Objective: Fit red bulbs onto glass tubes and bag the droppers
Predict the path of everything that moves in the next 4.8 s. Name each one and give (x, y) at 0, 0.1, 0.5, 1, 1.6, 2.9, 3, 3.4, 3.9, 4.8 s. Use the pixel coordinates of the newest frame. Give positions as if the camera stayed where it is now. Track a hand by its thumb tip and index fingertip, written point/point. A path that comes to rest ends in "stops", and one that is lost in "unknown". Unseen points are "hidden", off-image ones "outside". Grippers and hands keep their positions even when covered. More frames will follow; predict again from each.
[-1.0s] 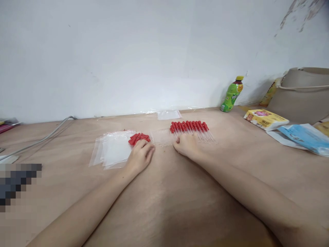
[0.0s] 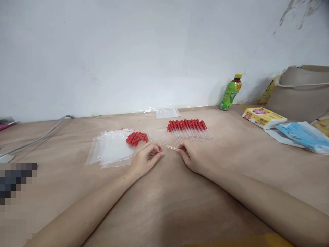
red rubber bulb: (159, 148) (160, 150) (161, 150) (163, 155) (162, 159) (183, 126) (183, 126) hidden hidden hidden
clear glass tube: (173, 148) (171, 148) (170, 150) (171, 155) (171, 158) hidden hidden hidden hidden hidden
left hand: (162, 154)/(160, 153) (162, 154)/(161, 147) (162, 153)/(164, 150) (163, 156)/(166, 156) (166, 161)/(167, 161) (162, 158)/(164, 157) (162, 158)/(164, 157) (162, 157)/(164, 156) (154, 148)/(153, 146) (149, 154)/(152, 148)
right hand: (179, 149)/(179, 151) (178, 151)/(175, 150) (177, 153)/(173, 152) (177, 156)/(173, 156) (177, 156)/(175, 159) (182, 129)/(184, 135) (181, 130)/(183, 135) (178, 129)/(181, 133) (168, 135)/(170, 139) (177, 156)/(180, 156)

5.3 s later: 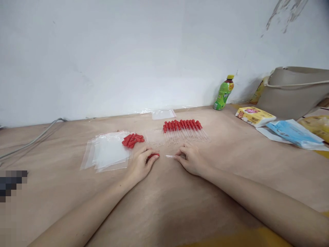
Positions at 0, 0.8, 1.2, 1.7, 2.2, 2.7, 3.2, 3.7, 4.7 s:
red rubber bulb: (155, 155) (160, 155) (163, 160) (163, 161) (161, 163) (167, 141) (180, 120) (180, 122) hidden
clear glass tube: (171, 156) (170, 155) (170, 158) (170, 159) (169, 161) (176, 144) (185, 126) hidden hidden
left hand: (157, 155)/(159, 155) (162, 156)/(164, 156) (162, 161)/(166, 161) (165, 163)/(166, 163) (165, 164)/(166, 163) (159, 157)/(159, 151) (159, 158)/(160, 157) (159, 158)/(161, 157) (148, 145)/(149, 145)
right hand: (175, 156)/(178, 157) (174, 157)/(173, 158) (174, 157)/(172, 159) (176, 158)/(172, 159) (171, 159)/(172, 164) (180, 146)/(175, 146) (185, 126)/(186, 130) (181, 128)/(186, 134) (171, 154)/(172, 155)

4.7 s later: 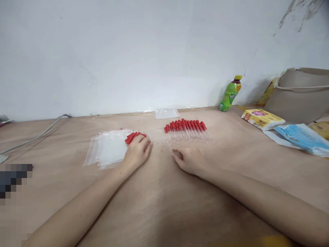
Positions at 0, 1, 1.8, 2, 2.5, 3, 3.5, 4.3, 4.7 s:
red rubber bulb: hidden (162, 158) (161, 151) (162, 151) (162, 154) (161, 157) (160, 156) (172, 129) (167, 128)
clear glass tube: (172, 147) (184, 143) (171, 151) (170, 152) (167, 153) (169, 156) (168, 155) (178, 140) (170, 137)
left hand: (150, 144)/(151, 144) (157, 160)/(160, 158) (162, 152)/(164, 152) (163, 153)/(165, 153) (163, 156)/(164, 156) (164, 159)/(166, 158) (164, 158)/(166, 156) (160, 157)/(161, 158) (161, 158)/(161, 158)
right hand: (174, 154)/(175, 156) (189, 143)/(189, 145) (178, 153)/(174, 153) (176, 155)/(172, 155) (173, 152)/(169, 152) (173, 155)/(172, 158) (171, 154)/(171, 160) (176, 135)/(180, 139) (168, 129)/(173, 134)

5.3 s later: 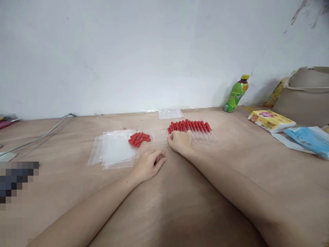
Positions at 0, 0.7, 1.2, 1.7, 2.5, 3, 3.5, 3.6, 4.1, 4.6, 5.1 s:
red rubber bulb: hidden hidden (151, 144) (159, 152) (159, 153) (161, 158) (160, 161) (160, 161) (158, 162) (156, 157) (176, 122)
clear glass tube: hidden (177, 151) (177, 151) (172, 150) (169, 154) (168, 158) (169, 160) (169, 160) (167, 161) (164, 156) (180, 130)
left hand: (164, 158)/(164, 159) (148, 138)/(150, 139) (152, 146)/(155, 144) (159, 155)/(159, 149) (161, 155)/(162, 155) (160, 158)/(164, 159) (163, 163)/(166, 162) (163, 163)/(166, 163) (162, 163)/(165, 163) (159, 159)/(161, 154) (158, 159)/(159, 159)
right hand: (170, 137)/(173, 140) (176, 158)/(183, 156) (180, 154)/(183, 158) (179, 153)/(176, 152) (174, 159)/(173, 159) (174, 159)/(171, 160) (175, 159)/(172, 161) (174, 159)/(173, 162) (170, 159)/(173, 165) (168, 156)/(168, 161) (179, 128)/(182, 135)

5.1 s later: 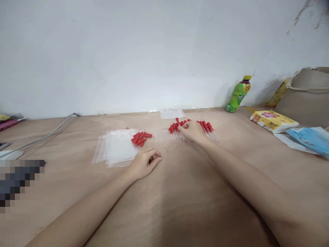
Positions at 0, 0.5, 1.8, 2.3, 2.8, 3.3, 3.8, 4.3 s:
red rubber bulb: (178, 121) (173, 127) hidden hidden hidden hidden hidden hidden
clear glass tube: (181, 130) (175, 137) hidden hidden hidden hidden hidden hidden
red rubber bulb: hidden hidden hidden (164, 152) (163, 150) (165, 156) (165, 159) (162, 160)
clear glass tube: hidden hidden (173, 150) (180, 144) (172, 150) (172, 156) (172, 158) (171, 160)
left hand: (160, 158)/(161, 158) (160, 158)/(161, 159) (143, 140)/(143, 140) (162, 153)/(165, 148) (164, 153)/(167, 151) (165, 157)/(167, 158) (167, 161)/(169, 161) (166, 162)/(168, 161)
right hand: (181, 128)/(183, 134) (173, 130)/(176, 134) (178, 154)/(181, 156) (187, 148)/(183, 144) (182, 153)/(174, 150) (179, 157)/(174, 156) (180, 156)/(175, 158) (176, 158)/(176, 163)

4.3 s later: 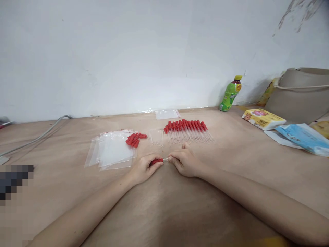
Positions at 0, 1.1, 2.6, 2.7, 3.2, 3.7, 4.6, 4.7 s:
red rubber bulb: (158, 161) (180, 123) hidden hidden hidden hidden hidden hidden
clear glass tube: (166, 160) (185, 132) hidden hidden hidden hidden hidden hidden
red rubber bulb: hidden hidden hidden hidden (145, 137) (156, 156) (161, 160) (161, 160)
clear glass tube: hidden hidden (173, 137) (174, 141) (173, 144) (170, 151) (168, 158) (168, 159)
left hand: (162, 162)/(164, 162) (159, 159)/(160, 157) (144, 141)/(145, 140) (143, 138)/(144, 137) (145, 136)/(146, 136) (160, 158)/(160, 155) (162, 161)/(164, 161) (162, 161)/(164, 162)
right hand: (171, 158)/(171, 164) (182, 129)/(184, 135) (175, 139)/(176, 140) (178, 143)/(178, 144) (180, 148)/(177, 146) (176, 153)/(175, 153) (174, 158)/(173, 160) (174, 158)/(173, 160)

